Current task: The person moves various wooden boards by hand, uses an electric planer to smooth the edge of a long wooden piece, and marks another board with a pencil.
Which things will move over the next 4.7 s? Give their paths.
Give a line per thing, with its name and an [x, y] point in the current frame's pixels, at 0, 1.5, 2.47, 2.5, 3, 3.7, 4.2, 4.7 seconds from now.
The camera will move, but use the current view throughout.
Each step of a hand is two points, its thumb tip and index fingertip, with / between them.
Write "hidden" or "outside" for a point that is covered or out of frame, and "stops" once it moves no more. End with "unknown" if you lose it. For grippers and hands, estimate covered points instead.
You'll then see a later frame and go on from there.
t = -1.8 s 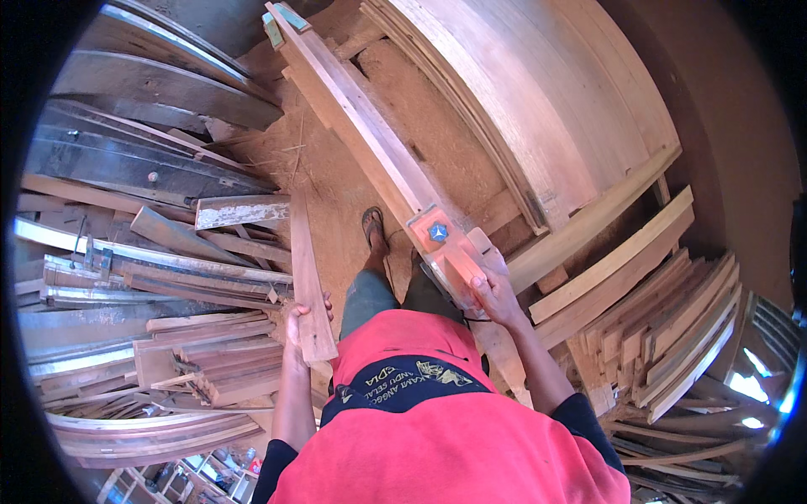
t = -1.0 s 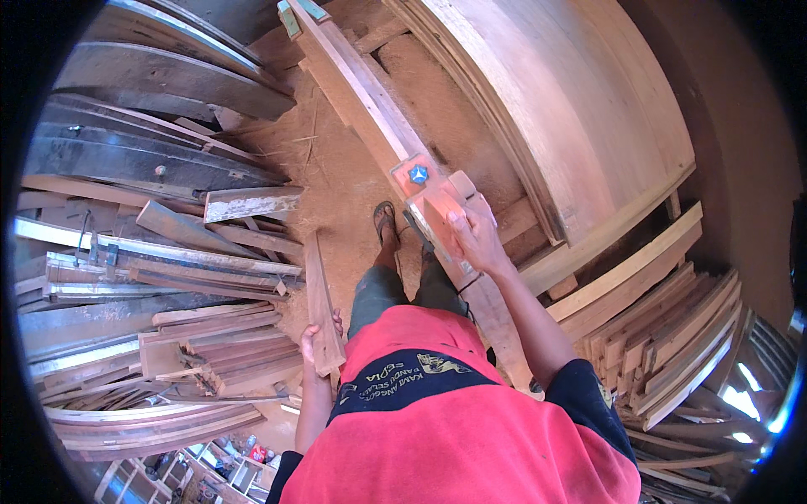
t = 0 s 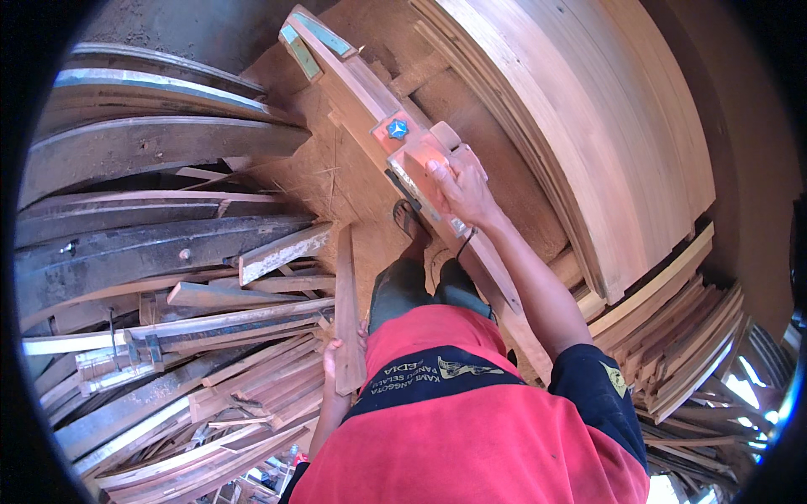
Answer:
orange electric planer: [420, 161] [302, 32] [474, 163] [502, 194] [570, 370] [557, 365] [564, 381] [564, 381]
narrow pale wooden board: [347, 309] [318, 276] [331, 287] [333, 288] [370, 315] [382, 322] [438, 280] [448, 246]
left hand: [338, 343]/[363, 324] [304, 318]/[336, 299] [314, 318]/[342, 304] [313, 317]/[340, 304] [356, 318]/[376, 306] [394, 351]/[393, 325] [460, 314]/[450, 294] [482, 273]/[455, 248]
right hand: [431, 163]/[442, 190] [288, 9]/[303, 24] [492, 201]/[493, 171] [517, 235]/[520, 203] [561, 385]/[572, 370] [556, 381]/[560, 370] [553, 382]/[563, 366] [508, 349]/[518, 327]

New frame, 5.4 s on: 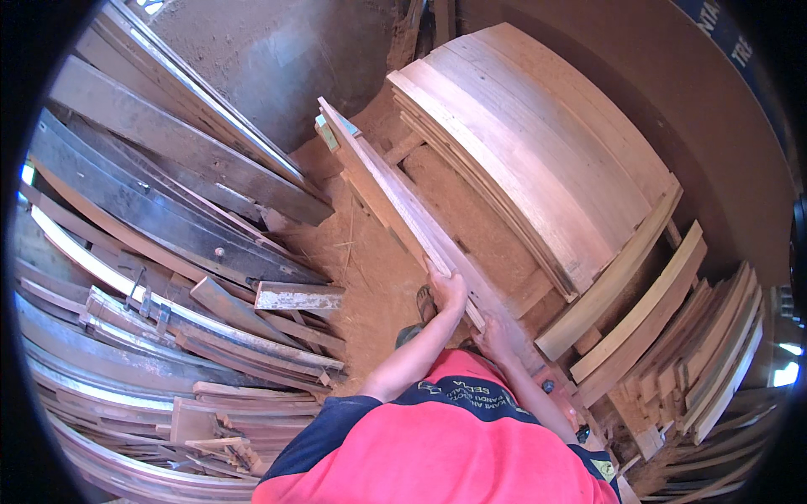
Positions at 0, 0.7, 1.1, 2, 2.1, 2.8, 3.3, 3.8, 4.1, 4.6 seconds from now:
narrow pale wooden board: [403, 217] [396, 193] [390, 184] [390, 184] [390, 186] [389, 204] [436, 216] [474, 181] [340, 257] [340, 257]
left hand: [456, 270]/[422, 256] [410, 193]/[378, 199] [410, 194]/[400, 197] [410, 192]/[398, 198] [410, 191]/[396, 197] [379, 237]/[376, 237] [377, 381]/[379, 385] [387, 411]/[388, 414] [386, 416]/[387, 418] [381, 410]/[379, 412]
right hand: [472, 330]/[476, 311] [481, 314]/[484, 300] [483, 317]/[486, 304] [479, 310]/[485, 306] [480, 311]/[486, 306] [481, 307]/[490, 300] [493, 305]/[501, 300] [506, 309]/[519, 302] [388, 367]/[392, 363] [287, 357]/[282, 355]

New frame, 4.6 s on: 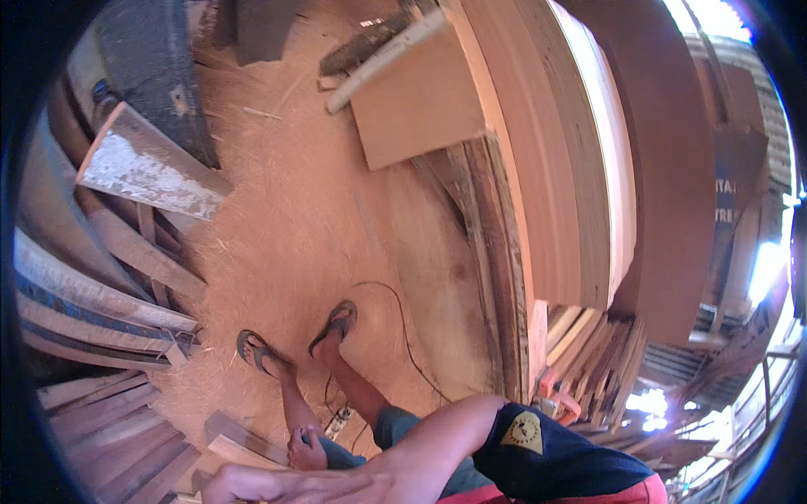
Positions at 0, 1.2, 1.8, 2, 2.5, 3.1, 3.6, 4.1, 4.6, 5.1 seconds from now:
narrow pale wooden board: [583, 157] [587, 196] [574, 197] [572, 194] [562, 190] [534, 174] [511, 158] [500, 150] [493, 136] [512, 134]
black pencil: hidden [517, 352] [544, 283] [545, 281] [539, 275] [440, 369] hidden hidden hidden hidden
left hand: [310, 429]/[300, 430] [601, 209]/[571, 187] [598, 208]/[567, 187] [600, 208]/[568, 187] [599, 208]/[567, 187] [588, 200]/[560, 183] [581, 191]/[556, 181] [574, 193]/[551, 181] [564, 190]/[544, 174] [581, 204]/[567, 191]
right hand: [268, 456]/[285, 473] [508, 339]/[523, 327] [540, 274]/[554, 268] [541, 271]/[555, 266] [536, 264]/[551, 255] [447, 383]/[430, 373] [734, 354]/[741, 343] [757, 352]/[762, 346] unknown

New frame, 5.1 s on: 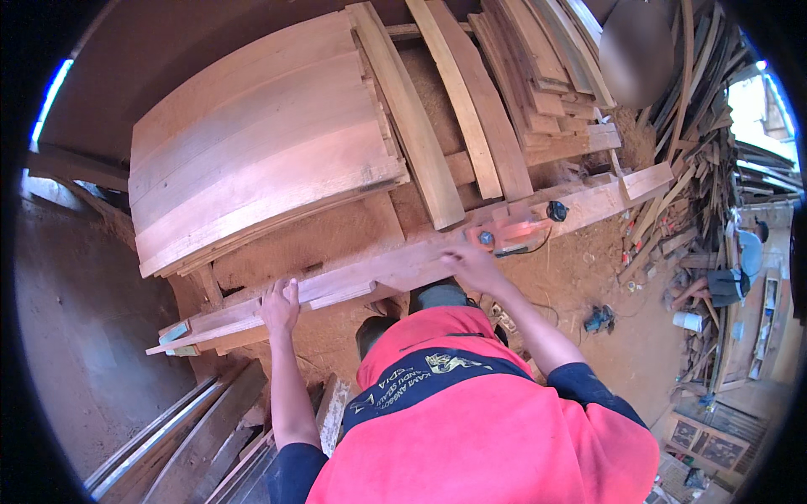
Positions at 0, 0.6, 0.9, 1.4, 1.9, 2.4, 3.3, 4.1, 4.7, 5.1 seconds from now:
narrow pale wooden board: [267, 316] [252, 328] stops
wide reddish-brown wooden board: [487, 101] [487, 101] [480, 91] [500, 68] [530, 110] [512, 64] [236, 221] [243, 295] [244, 327] [238, 334]
left hand: [292, 282]/[287, 283] [379, 368]/[378, 372] [380, 385]/[391, 397] [402, 312]/[407, 318] [509, 111]/[496, 122] [515, 102]/[506, 105] [127, 225]/[127, 205] [224, 324]/[219, 295] [246, 326]/[243, 307] [242, 330]/[237, 313]
right hand: [446, 261]/[443, 252] [509, 182]/[510, 176] [500, 185]/[519, 180] [528, 169]/[533, 157] [559, 214]/[564, 195] [543, 261]/[555, 238] [379, 283]/[382, 267] [457, 225]/[462, 188] [420, 277]/[419, 258] [403, 283]/[397, 263]

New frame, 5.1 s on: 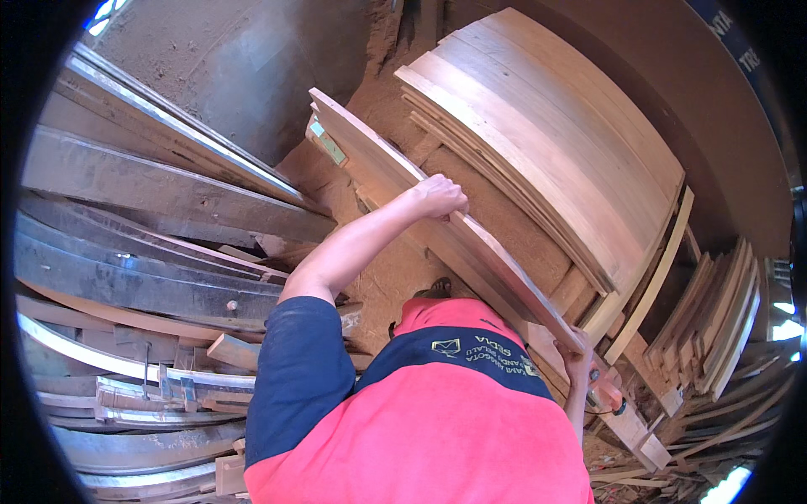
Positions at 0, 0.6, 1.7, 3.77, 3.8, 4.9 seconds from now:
wide reddish-brown wooden board: [451, 224] [442, 215] [445, 220] [498, 256] stops
left hand: [444, 222]/[459, 210] [428, 206]/[441, 192] [421, 196]/[432, 188] [505, 245]/[491, 235] [504, 245]/[491, 235] [431, 373]/[428, 369]
right hand: [556, 343]/[569, 330] [548, 328]/[557, 320] [546, 326]/[552, 320] [550, 337]/[555, 320] [552, 337]/[556, 321] [523, 381]/[522, 375]

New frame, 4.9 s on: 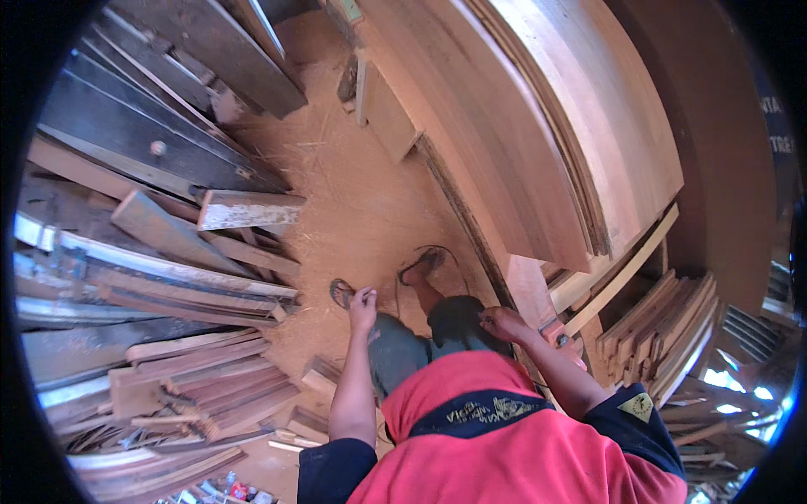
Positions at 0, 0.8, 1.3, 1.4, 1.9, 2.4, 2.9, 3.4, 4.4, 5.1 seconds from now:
wide reddish-brown wooden board: [523, 132] [523, 132] [523, 132] [523, 132] [523, 132] [523, 132] [523, 132] [523, 132] [519, 97] [695, 332]
left hand: [373, 291]/[369, 287] [353, 334]/[350, 332] [354, 332]/[351, 332] [355, 333]/[353, 332] [357, 335]/[355, 334] [363, 335]/[361, 336] [373, 326]/[367, 322] [403, 279]/[398, 281] [447, 208]/[459, 211] [699, 229]/[678, 237]
right hand: [483, 326]/[481, 320] [387, 344]/[389, 340] [381, 339]/[383, 335] [383, 342]/[386, 339] [387, 340]/[387, 338] [393, 345]/[396, 342] [427, 329]/[429, 327] [542, 218]/[542, 200] [585, 178]/[590, 205] [658, 472]/[661, 413]

